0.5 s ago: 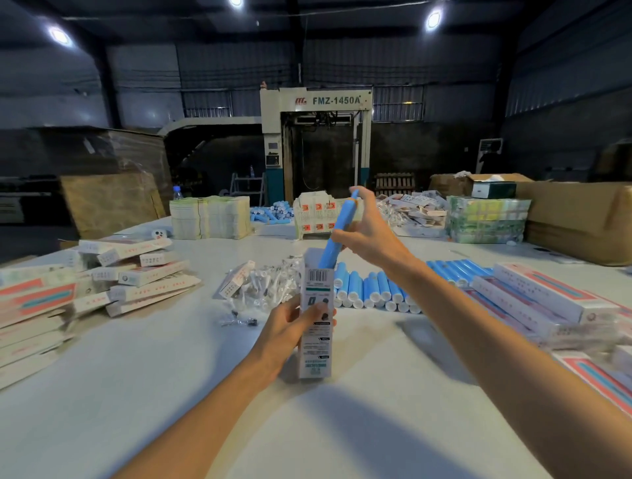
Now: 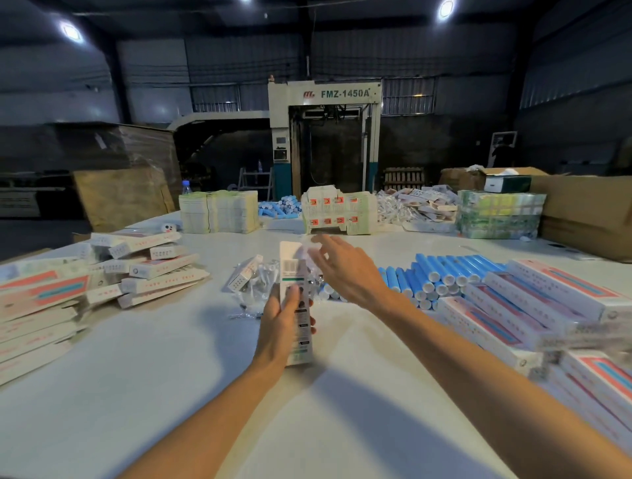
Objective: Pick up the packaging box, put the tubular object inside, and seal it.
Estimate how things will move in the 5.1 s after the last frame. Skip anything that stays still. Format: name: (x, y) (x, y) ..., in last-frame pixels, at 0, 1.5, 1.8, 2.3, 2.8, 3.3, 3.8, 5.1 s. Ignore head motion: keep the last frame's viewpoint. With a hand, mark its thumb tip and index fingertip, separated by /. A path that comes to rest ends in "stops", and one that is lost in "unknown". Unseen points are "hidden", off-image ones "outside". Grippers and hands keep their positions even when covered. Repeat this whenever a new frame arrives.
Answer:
white printed packaging box: (296, 310) (334, 319) (333, 318) (331, 318) (331, 321) (331, 320) (331, 322) (319, 323)
small brush head in clear wrapper: hidden (357, 229) (342, 235) hidden hidden hidden hidden hidden
left hand: (293, 286)/(298, 281) (343, 306)/(342, 294) (341, 306)/(341, 294) (337, 300)/(337, 289) (340, 304)/(321, 262) (338, 306)/(323, 265) (341, 302)/(325, 259) (341, 328)/(312, 260)
right hand: (313, 247)/(313, 241) (366, 214)/(366, 205) (337, 237)/(345, 223) (346, 273)/(352, 254) (339, 283)/(338, 269) (338, 252)/(337, 244) (338, 255)/(338, 258) (335, 272)/(321, 260)

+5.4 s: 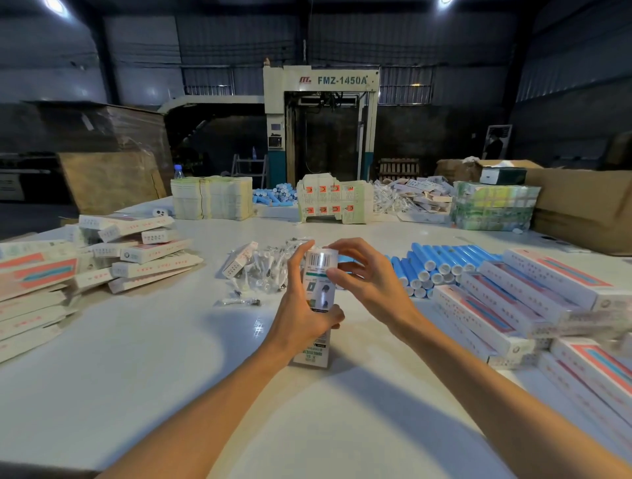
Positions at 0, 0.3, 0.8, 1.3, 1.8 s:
white printed packaging box: (317, 308) (316, 309) (316, 302) (400, 294) outside
left hand: (339, 316)/(311, 243) (338, 314)/(311, 246) (333, 293)/(301, 245) (353, 310)/(352, 289) (350, 342)/(364, 343)
right hand: (329, 269)/(332, 251) (330, 266)/(330, 256) (330, 271)/(329, 254) (391, 282)/(393, 264) (604, 366)/outside

